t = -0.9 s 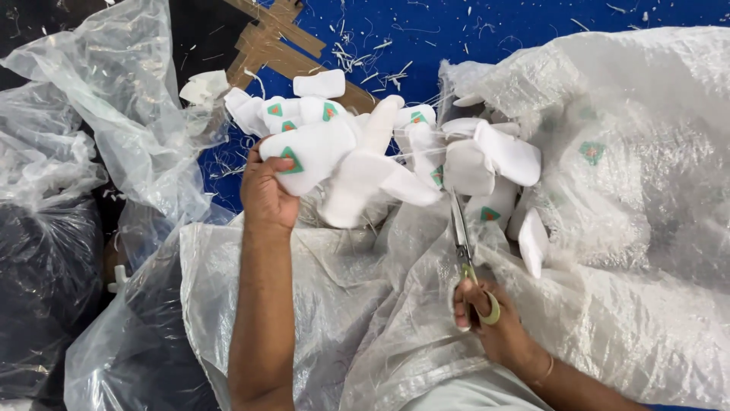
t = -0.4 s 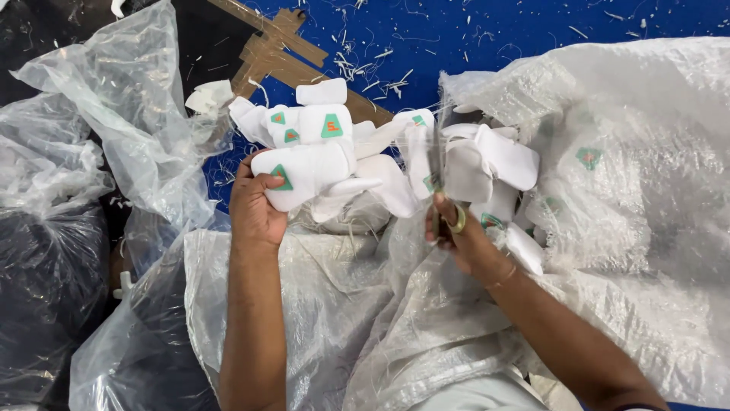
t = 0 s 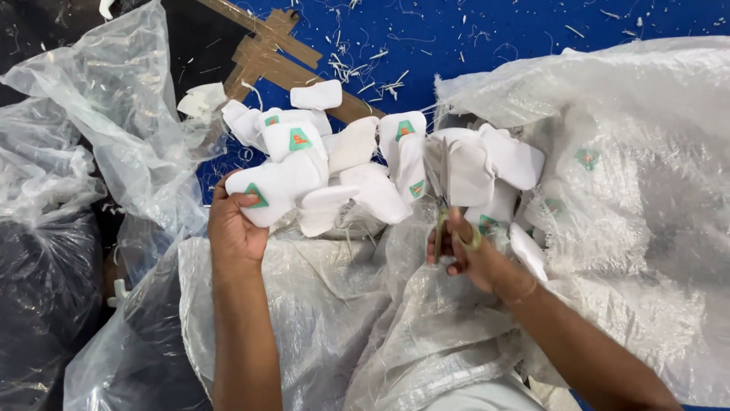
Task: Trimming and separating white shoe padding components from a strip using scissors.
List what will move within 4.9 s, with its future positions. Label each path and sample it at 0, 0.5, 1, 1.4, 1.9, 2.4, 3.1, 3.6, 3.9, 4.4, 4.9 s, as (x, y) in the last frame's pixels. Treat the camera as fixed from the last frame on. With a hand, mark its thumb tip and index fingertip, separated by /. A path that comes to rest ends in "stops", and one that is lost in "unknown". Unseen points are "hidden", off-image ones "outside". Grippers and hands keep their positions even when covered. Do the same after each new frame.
scissors with olive-green handles: (444, 205) (449, 155) (435, 137) (457, 290) (441, 268) (401, 240) (399, 223) (377, 235) (378, 255) (351, 231) (361, 260)
bunch of white shoe pads with green logos: (277, 186) (266, 197) (269, 190) (265, 180) (231, 191) (238, 199) (242, 220) (223, 233) stops
left hand: (254, 200)/(238, 174) (251, 215)/(227, 188) (252, 211)/(227, 186) (253, 199)/(230, 175) (221, 215)/(192, 188) (222, 225)/(196, 199) (230, 245)/(205, 221) (204, 255)/(184, 230) stops
right hand: (460, 209)/(434, 236) (447, 165)/(436, 189) (433, 147)/(425, 173) (500, 283)/(443, 330) (456, 275)/(435, 301) (404, 256)/(410, 276) (393, 245)/(412, 246) (380, 258)/(383, 257) (382, 275)/(383, 275) (358, 246)/(361, 264) (371, 265)/(364, 293)

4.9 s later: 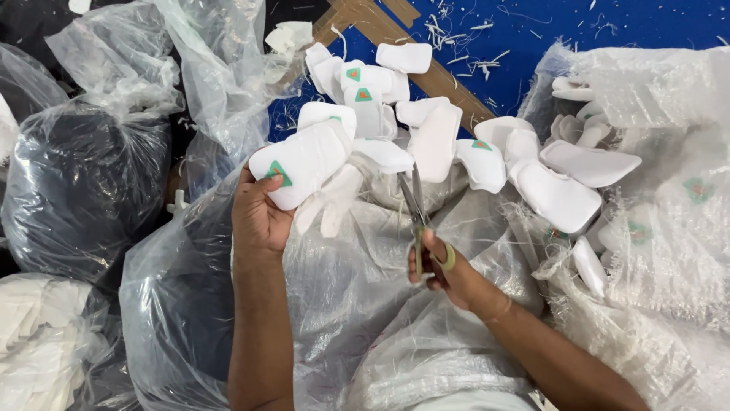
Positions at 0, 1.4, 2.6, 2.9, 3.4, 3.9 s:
scissors with olive-green handles: (420, 226) (381, 180) (393, 231) (398, 215) (434, 191) (390, 190)
bunch of white shoe pads with green logos: (300, 163) (277, 108) (283, 165) (279, 193) (316, 91) (333, 86)
left hand: (280, 181)/(266, 152) (256, 130)/(258, 97) (251, 152)/(282, 101) (247, 179)/(288, 125) (285, 108)/(278, 78) (308, 109)/(294, 78)
right hand: (430, 232)/(413, 259) (391, 211)/(379, 221) (431, 261)/(392, 269) (442, 239)/(393, 254) (458, 223)/(430, 225) (427, 207)/(395, 239)

